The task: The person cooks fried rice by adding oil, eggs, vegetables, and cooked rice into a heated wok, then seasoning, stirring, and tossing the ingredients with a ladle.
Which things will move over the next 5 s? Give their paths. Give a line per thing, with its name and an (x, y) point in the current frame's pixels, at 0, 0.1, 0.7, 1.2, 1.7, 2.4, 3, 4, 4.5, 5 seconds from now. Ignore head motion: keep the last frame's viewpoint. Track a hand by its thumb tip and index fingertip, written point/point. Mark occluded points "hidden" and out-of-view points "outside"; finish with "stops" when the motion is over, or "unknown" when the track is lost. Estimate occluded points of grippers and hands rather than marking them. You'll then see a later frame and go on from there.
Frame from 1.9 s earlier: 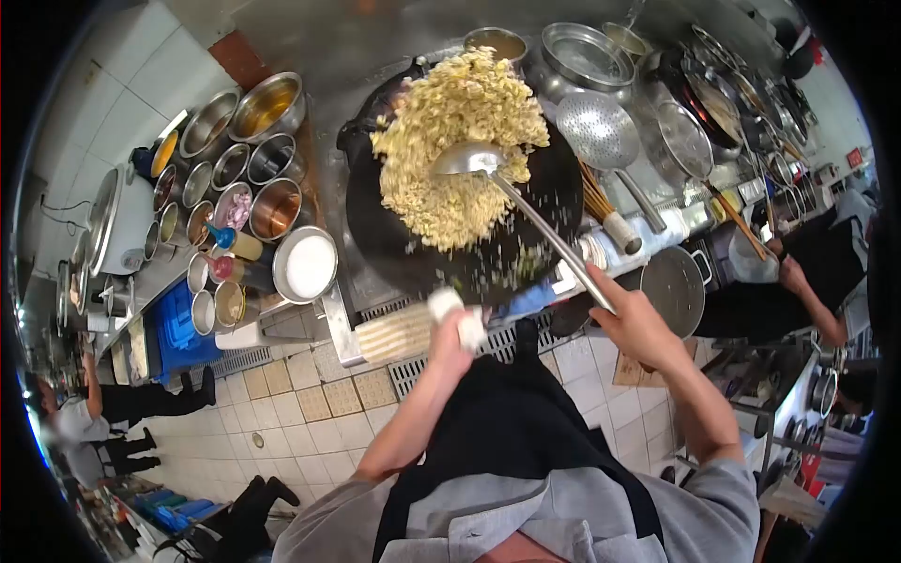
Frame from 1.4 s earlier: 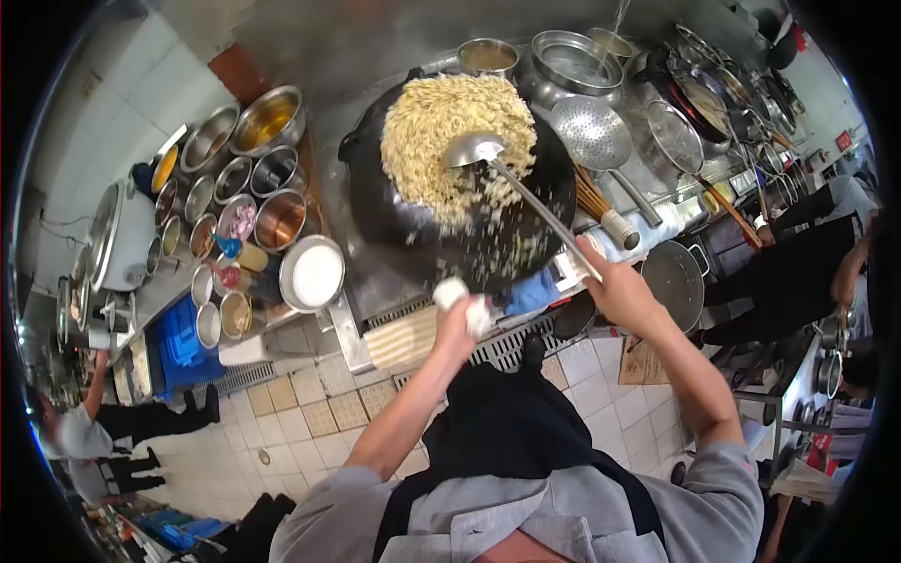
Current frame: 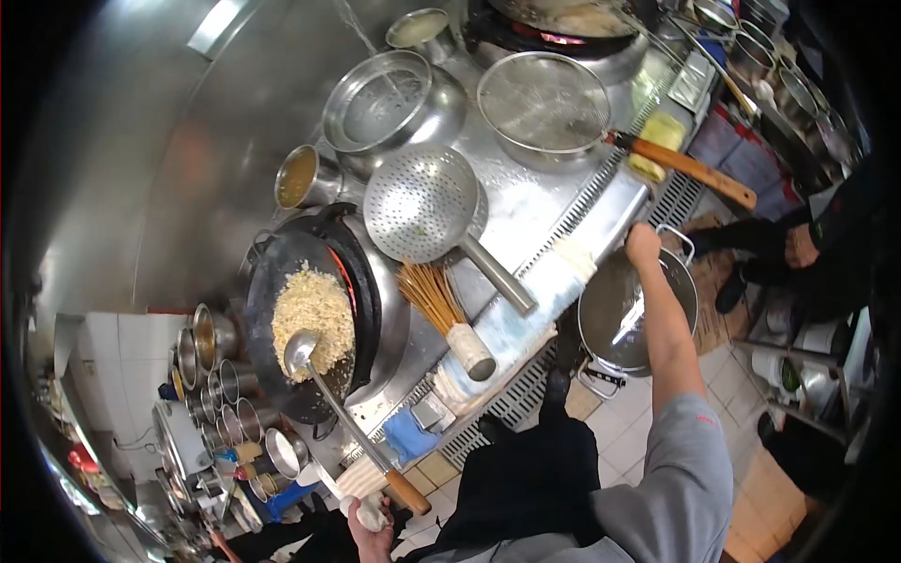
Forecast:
large black wok: (300, 327) (300, 327) (300, 327) (300, 327) (300, 327) (296, 335) (312, 344) (319, 349) (305, 325) (308, 326)
long steel ladle with wooden grip: (345, 417) (345, 417) (345, 417) (345, 417) (345, 417) (341, 410) (333, 448) (338, 401) (341, 377) (347, 369)
folded white cloth: (370, 514) (376, 511) (377, 524) (381, 532) (368, 513) (323, 439) (337, 435) (361, 453) (326, 422) (354, 498)
egg fried rice: (314, 320) (314, 320) (314, 320) (314, 320) (314, 320) (305, 329) (306, 333) (301, 325) (302, 335) (310, 326)
left hand: (352, 500)/(370, 496) (356, 496)/(374, 492) (362, 508)/(370, 504) (367, 520)/(375, 515) (348, 500)/(362, 493) (301, 431)/(318, 424) (330, 430)/(335, 427) (352, 448)/(357, 440) (315, 411)/(323, 410) (340, 486)/(356, 482)
right hand: (633, 231)/(633, 233) (633, 231)/(633, 233) (634, 227)/(635, 230) (633, 225)/(635, 229) (551, 330)/(553, 319) (376, 467)/(356, 437) (380, 531)/(356, 494) (371, 491)/(348, 456) (342, 460)/(347, 423) (396, 535)/(405, 512)

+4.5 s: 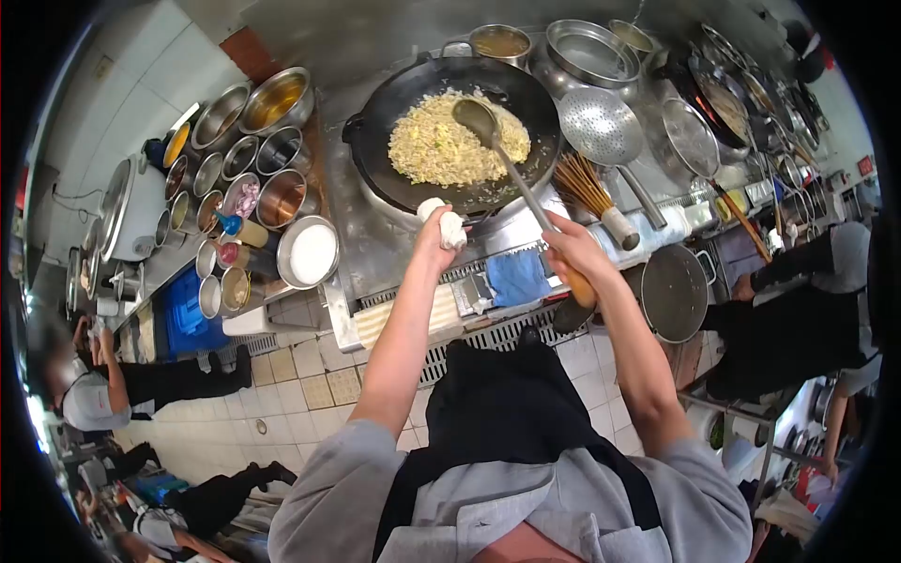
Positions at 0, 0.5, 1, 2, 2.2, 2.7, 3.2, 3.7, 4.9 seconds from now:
large black wok: (456, 137) (458, 140) (458, 140) (458, 140) (458, 140) (458, 140) (456, 138) (457, 139) (468, 156)
long steel ladle with wooden grip: (521, 184) (505, 187) (505, 187) (505, 187) (506, 187) (539, 205) (517, 210) (526, 174) (544, 216)
folded white cloth: (445, 224) (431, 324) (446, 330) (438, 327) (441, 314) (429, 290) (447, 228) (447, 224) (467, 248)
left hand: (446, 205)/(449, 211) (425, 301)/(444, 305) (442, 307)/(461, 311) (442, 309)/(446, 309) (440, 295)/(449, 297) (428, 271)/(436, 271) (431, 203)/(452, 212) (444, 198)/(454, 207) (468, 243)/(475, 239)
right hand: (550, 236)/(550, 212) (520, 366)/(510, 351) (563, 389)/(553, 405) (565, 309)/(567, 311) (579, 267)/(587, 248) (587, 278)/(577, 236) (572, 278)/(562, 235) (571, 247)/(561, 204) (626, 295)/(613, 249)

